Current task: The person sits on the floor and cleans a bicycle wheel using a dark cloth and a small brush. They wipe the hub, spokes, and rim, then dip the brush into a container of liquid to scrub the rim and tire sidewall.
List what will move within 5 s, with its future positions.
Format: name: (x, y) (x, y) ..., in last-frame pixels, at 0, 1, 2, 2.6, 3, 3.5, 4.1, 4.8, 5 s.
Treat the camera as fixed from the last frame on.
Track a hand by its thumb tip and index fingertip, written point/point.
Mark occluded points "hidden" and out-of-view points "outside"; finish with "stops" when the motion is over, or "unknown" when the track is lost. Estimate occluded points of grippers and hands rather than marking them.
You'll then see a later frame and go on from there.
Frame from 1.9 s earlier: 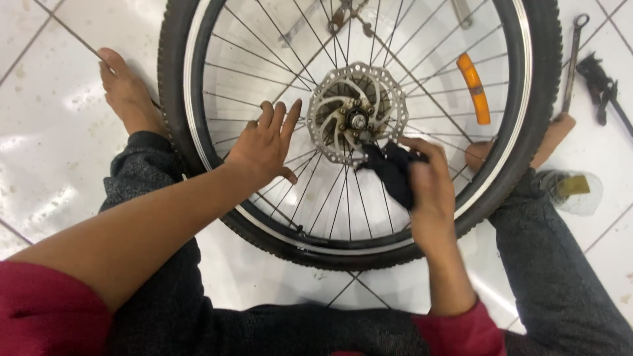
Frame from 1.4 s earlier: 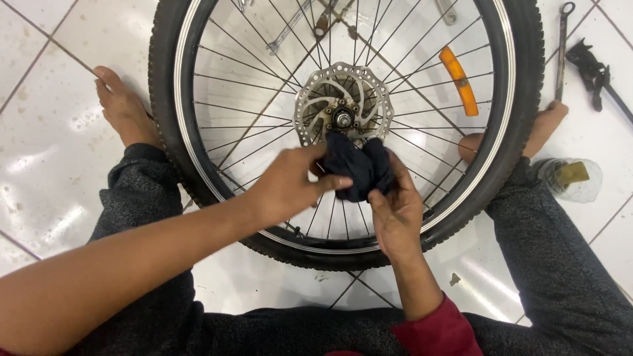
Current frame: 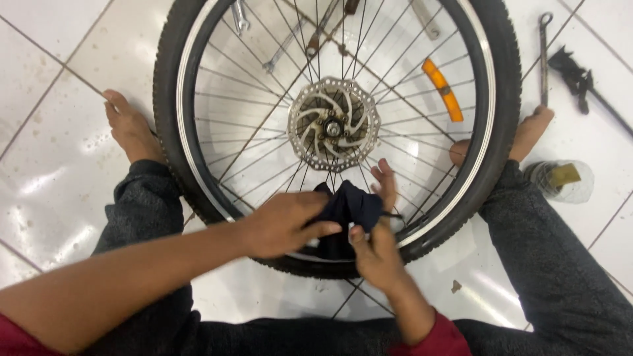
dark cloth: (348, 212) (352, 157) (356, 157) (351, 161) (356, 159) (368, 145) (354, 157) (373, 146) (363, 137)
left hand: (335, 231)/(328, 217) (257, 192)/(288, 137) (256, 188)/(290, 138) (256, 189)/(290, 138) stops
right hand: (359, 221)/(346, 197) (349, 172)/(353, 186) (368, 166)/(374, 178) (361, 177)/(363, 187) (363, 175)/(367, 188) (368, 169)/(369, 168) (366, 173)/(366, 182) (367, 163)/(367, 175) (359, 156)/(361, 161)

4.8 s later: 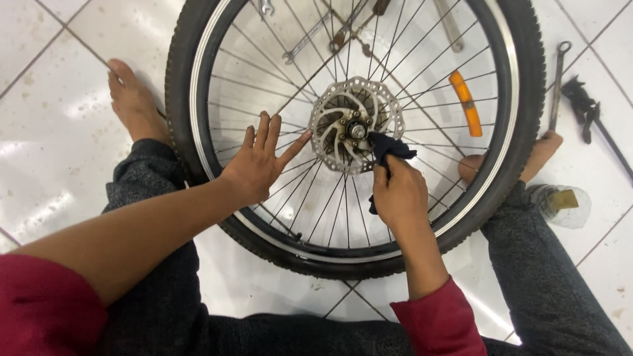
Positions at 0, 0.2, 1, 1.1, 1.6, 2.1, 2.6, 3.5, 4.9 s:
dark cloth: (390, 152) (381, 143) (381, 145) (379, 148) (380, 147) (383, 146) (395, 136) (390, 113) (378, 107)
right hand: (382, 169)/(379, 181) (375, 161)/(375, 166) (395, 160)/(395, 171) (394, 167)/(393, 178) (394, 163)/(395, 172) (397, 165)/(396, 174) (416, 160)/(414, 160) (412, 132)/(399, 135) (406, 119)/(402, 119)

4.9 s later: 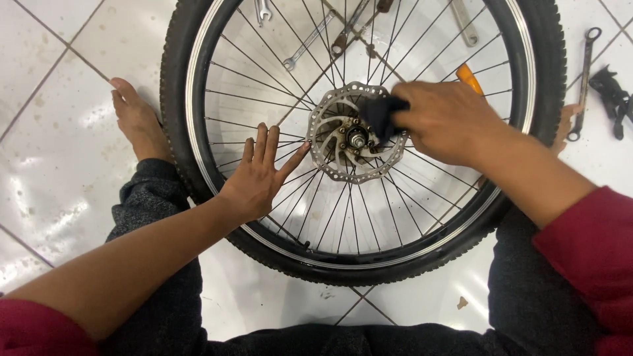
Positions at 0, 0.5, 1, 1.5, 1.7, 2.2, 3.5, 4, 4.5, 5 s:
bicycle wheel with disc rotor: (359, 130) (359, 130) (359, 130) (359, 130) (359, 130) (358, 92) (352, 99) (354, 102) (352, 100) (349, 97)
dark cloth: (382, 115) (356, 104) (343, 110) (454, 191) (395, 209) (394, 169) (351, 211) (367, 212) (372, 212) (380, 212)
left hand: (262, 192)/(305, 146) (262, 197)/(306, 147) (265, 204)/(305, 148) (271, 206)/(294, 135) (271, 201)/(293, 127) (280, 178)/(291, 98) (289, 173)/(285, 91) (290, 172)/(280, 94) (289, 172)/(277, 95) (290, 173)/(286, 94)
right hand: (413, 127)/(408, 127) (391, 120)/(376, 124) (359, 130)/(364, 137) (449, 214)/(443, 228) (368, 216)/(381, 192) (355, 161)/(371, 131) (331, 229)/(339, 219) (362, 237)/(368, 227) (383, 237)/(386, 233) (391, 231)/(388, 224)

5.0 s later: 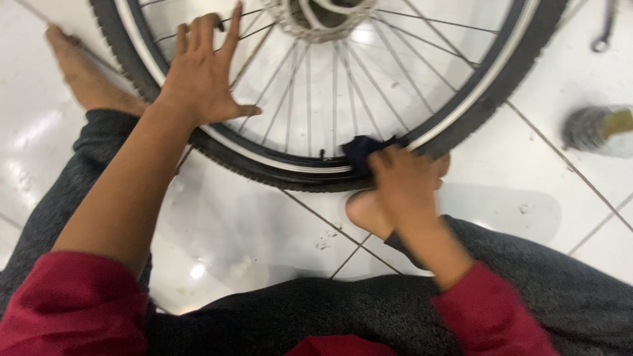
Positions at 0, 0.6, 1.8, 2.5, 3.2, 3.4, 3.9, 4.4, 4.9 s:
bicycle wheel with disc rotor: (320, 10) outside outside outside outside outside outside outside outside
dark cloth: (368, 152) (417, 121) (412, 123) (397, 129) (470, 85) (408, 126) (428, 103) (441, 91) (435, 105)
left hand: (261, 112)/(238, 6) (353, 139)/(305, 76) (277, 142)/(256, 50) (233, 105)/(237, 13) (213, 100)/(210, 101) (204, 107)/(206, 100) (184, 135)/(205, 113) (231, 158)/(257, 135) (332, 195)/(340, 156)
right hand: (380, 172)/(378, 165) (439, 138)/(425, 125) (425, 145)/(417, 128) (416, 145)/(407, 130) (496, 103)/(494, 86) (422, 150)/(414, 132) (438, 133)/(439, 110) (444, 117)/(460, 95) (442, 128)/(453, 105)

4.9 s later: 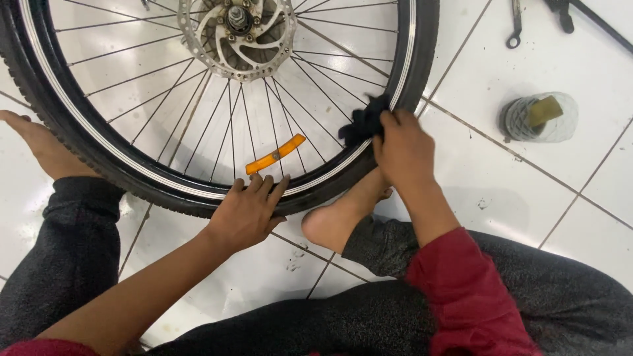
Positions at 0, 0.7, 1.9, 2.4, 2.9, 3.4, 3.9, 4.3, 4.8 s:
bicycle wheel with disc rotor: (238, 25) (221, 32) (224, 27) (220, 25) (228, 22) (218, 29) (217, 26) (225, 26) (226, 29)
dark cloth: (366, 121) (350, 127) (369, 111) (352, 126) (321, 164) (319, 162) (322, 165) (374, 110) (369, 112)
left hand: (283, 218)/(286, 181) (223, 213)/(239, 184) (263, 212)/(262, 188) (220, 209)/(224, 178) (289, 209)/(287, 172) (261, 217)/(268, 174) (175, 203)/(199, 167) (256, 211)/(258, 189) (296, 212)/(290, 177)
right hand: (377, 140)/(382, 118) (358, 149)/(368, 129) (380, 128)/(393, 105) (365, 146)/(369, 121) (336, 184)/(329, 159) (331, 188)/(327, 161) (331, 190)/(330, 162) (379, 136)/(396, 111) (380, 131)/(393, 106)

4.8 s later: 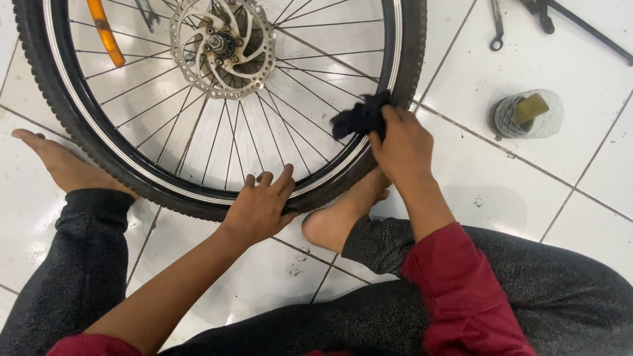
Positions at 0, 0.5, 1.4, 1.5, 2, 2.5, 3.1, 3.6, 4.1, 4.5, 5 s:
bicycle wheel with disc rotor: (225, 46) (213, 46) (227, 44) (223, 42) (220, 35) (216, 34) outside outside outside outside (200, 3)
dark cloth: (361, 118) (320, 157) (391, 98) (369, 111) (399, 101) (410, 98) outside outside outside outside (451, 1)
left hand: (295, 216)/(289, 183) (241, 217)/(230, 193) (266, 221)/(268, 186) (268, 225)/(266, 186) (284, 218)/(277, 180) (249, 226)/(249, 179) (123, 239)/(112, 155) (57, 194)/(72, 94) (112, 250)/(159, 136) outside (59, 35)/(48, 76)
right hand: (373, 135)/(383, 111) (337, 176)/(333, 151) (394, 120)/(412, 104) (369, 137)/(384, 122) (378, 107)/(400, 90) (372, 111)/(403, 91) (373, 4)/outside outside outside outside (390, 32)/(412, 28)

